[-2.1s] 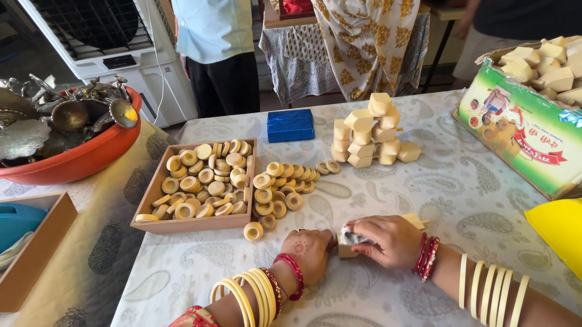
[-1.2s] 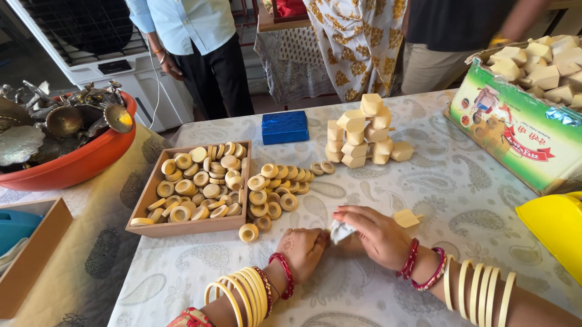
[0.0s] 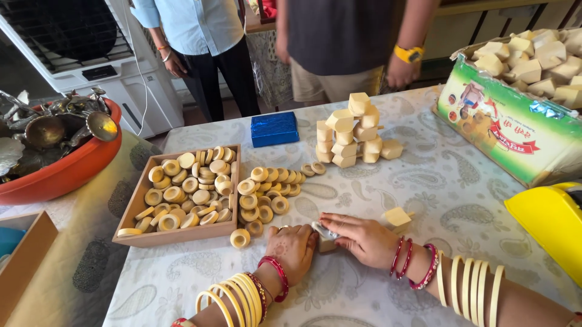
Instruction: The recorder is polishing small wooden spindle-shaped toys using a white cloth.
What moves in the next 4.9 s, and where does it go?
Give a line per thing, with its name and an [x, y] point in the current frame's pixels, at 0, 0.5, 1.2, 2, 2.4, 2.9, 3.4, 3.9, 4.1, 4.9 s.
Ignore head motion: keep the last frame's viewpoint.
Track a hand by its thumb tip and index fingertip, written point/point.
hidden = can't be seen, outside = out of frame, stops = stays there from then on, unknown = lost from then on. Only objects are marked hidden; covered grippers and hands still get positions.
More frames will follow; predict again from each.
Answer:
white cloth: [324, 231] [318, 230] [351, 230] [346, 231] [348, 248] [356, 254] [349, 242] [343, 229] [350, 234] [323, 241]
wooden spindle-shaped toy: [326, 243] [331, 245] [334, 239] [334, 237] [353, 262] [340, 244] [342, 252] [344, 245] [341, 243] [331, 252]
left hand: [312, 239]/[310, 240] [315, 245]/[314, 245] [316, 255]/[316, 241] [316, 248]/[319, 245] [337, 258]/[341, 269] [319, 253]/[323, 245] [330, 260]/[332, 256] [349, 264]/[334, 228] [344, 263]/[336, 232] [339, 255]/[331, 238]
right hand: [338, 242]/[322, 221] [335, 252]/[320, 220] [357, 231]/[344, 221] [340, 248]/[328, 219] [361, 280]/[350, 248] [351, 223]/[339, 234] [339, 254]/[333, 237] [346, 250]/[344, 227] [342, 254]/[340, 229] [344, 256]/[319, 230]

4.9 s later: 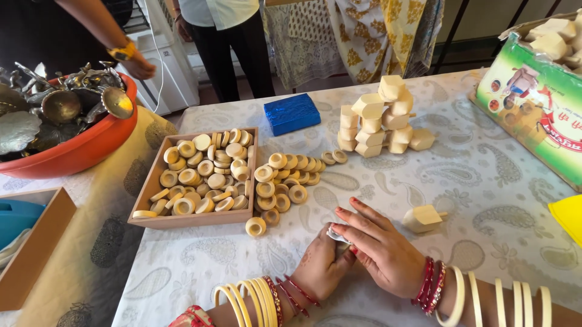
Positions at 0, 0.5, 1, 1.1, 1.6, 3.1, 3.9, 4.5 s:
white cloth: [337, 234] [359, 216] [366, 249] [361, 219] [359, 230] [364, 238] [369, 244] [365, 230]
wooden spindle-shaped toy: [345, 245] [338, 232] [351, 236] [346, 235] [337, 224] [347, 229] [345, 230] [338, 223]
left hand: [353, 249]/[345, 230] [332, 231]/[342, 227] [348, 254]/[348, 223] [348, 248]/[340, 215] [329, 222]/[342, 220] [336, 223]/[347, 224] [349, 242]/[340, 215] [343, 234]/[334, 204]
right hand: [358, 250]/[333, 223] [365, 227]/[361, 213] [362, 231]/[353, 229] [362, 229]/[355, 219] [373, 232]/[366, 224] [364, 250]/[344, 225] [369, 235]/[351, 199] [369, 220]/[354, 203]

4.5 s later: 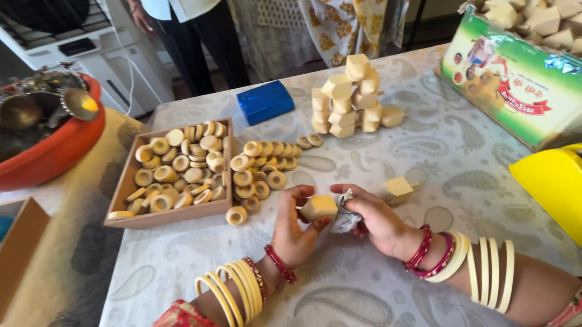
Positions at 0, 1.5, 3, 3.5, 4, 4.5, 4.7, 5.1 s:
white cloth: [346, 213] [339, 225] [343, 213] [325, 250] [350, 228] [327, 240] [333, 228] [320, 240]
wooden spindle-shaped toy: [319, 208] [322, 220] [330, 238] [323, 220] [324, 234] [313, 230] [319, 232] [312, 236]
left hand: [325, 218]/[313, 190] [329, 224]/[324, 209] [329, 226]/[320, 224] [308, 233]/[316, 217] [317, 237]/[322, 218] [315, 248]/[321, 216] stops
right hand: [349, 203]/[334, 188] [350, 220]/[342, 216] [354, 215]/[343, 209] [340, 249]/[314, 238] [340, 237]/[334, 220] [340, 246]/[325, 238] [344, 230]/[336, 224] [333, 247]/[319, 245]

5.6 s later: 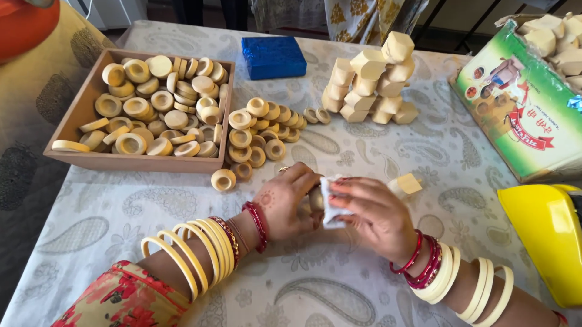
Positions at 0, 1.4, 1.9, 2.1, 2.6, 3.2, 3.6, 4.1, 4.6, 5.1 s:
white cloth: [332, 203] [357, 182] [353, 200] [352, 207] [348, 223] [355, 220] [357, 221] [382, 180] [331, 181] [363, 208]
wooden spindle-shaped toy: [316, 199] [318, 204] [347, 206] [338, 196] [334, 196] [329, 193] [335, 202] [315, 181] [323, 193] [329, 204]
left hand: [318, 217]/[324, 179] [325, 226]/[329, 182] [322, 219]/[341, 201] [338, 209]/[337, 177] [328, 219]/[346, 190] [329, 209]/[334, 174] [330, 214]/[333, 184] [325, 196]/[314, 170] [324, 222]/[328, 191] [335, 227]/[328, 196]
right hand: [337, 215]/[331, 201] [356, 185]/[348, 169] [350, 212]/[344, 192] [352, 202]/[362, 201] [340, 207]/[345, 201] [340, 201]/[347, 195] [345, 205]/[351, 199] [380, 171]/[385, 165] [338, 217]/[324, 200] [353, 218]/[353, 200]

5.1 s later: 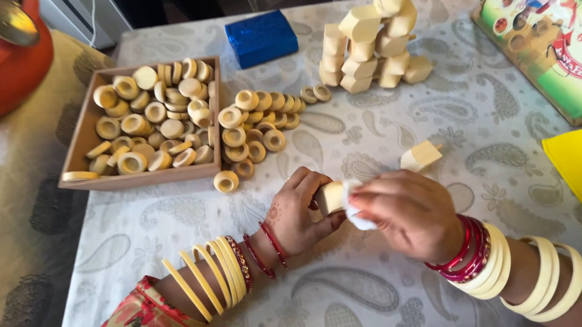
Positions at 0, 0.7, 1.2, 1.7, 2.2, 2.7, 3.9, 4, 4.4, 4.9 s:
white cloth: [357, 205] [370, 192] [377, 185] [377, 185] [377, 185] [377, 185] [377, 185] [377, 185] [329, 189] [328, 196]
wooden spindle-shaped toy: [330, 197] [334, 195] [355, 175] [437, 46] [425, 52] stops
wooden spindle-shaped toy: [420, 157] [420, 157] [420, 157] [420, 157] [420, 157] [420, 157] [331, 198] [328, 201] [329, 191] [330, 179]
left hand: [341, 219]/[331, 187] [329, 215]/[329, 184] [331, 208]/[321, 172] [323, 193]/[316, 172] [322, 191]/[318, 176] [321, 192]/[317, 177] [340, 222]/[326, 181] [338, 220]/[324, 184] [314, 212]/[311, 182] [326, 212]/[326, 173]
right hand: [353, 213]/[350, 195] [348, 202]/[342, 190] [357, 185]/[347, 159] [453, 54]/[437, 31] [436, 57]/[423, 36] [422, 105]/[421, 78] [384, 196]/[375, 174] [407, 194]/[389, 166] [339, 211]/[325, 197] [337, 208]/[330, 202]

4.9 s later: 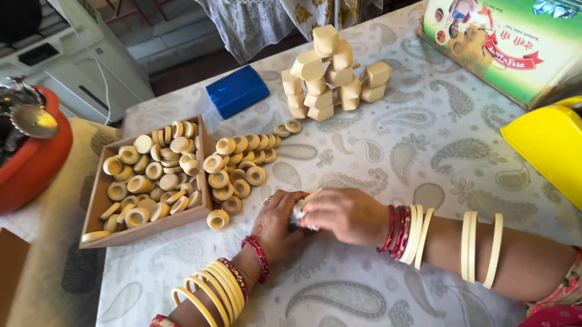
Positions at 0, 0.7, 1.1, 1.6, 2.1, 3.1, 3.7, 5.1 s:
white cloth: [300, 215] [315, 201] [317, 194] [326, 210] [336, 228] [328, 243] [312, 232] hidden
wooden spindle-shaped toy: [310, 200] [306, 212] [307, 213] [309, 215] [312, 206] [270, 199] [304, 232] [312, 220]
left hand: [311, 230]/[305, 195] [271, 217]/[267, 197] [317, 231]/[312, 204] [310, 235]/[303, 203] [313, 223]/[303, 190] [257, 209]/[281, 192] [315, 242]/[306, 215] [301, 236]/[304, 206]
right hand: [317, 225]/[309, 221] [330, 203]/[314, 198] [344, 196]/[310, 186] [330, 220]/[325, 212] [334, 212]/[318, 209] [320, 227]/[320, 237] [311, 247]/[291, 214] [318, 208]/[306, 195]

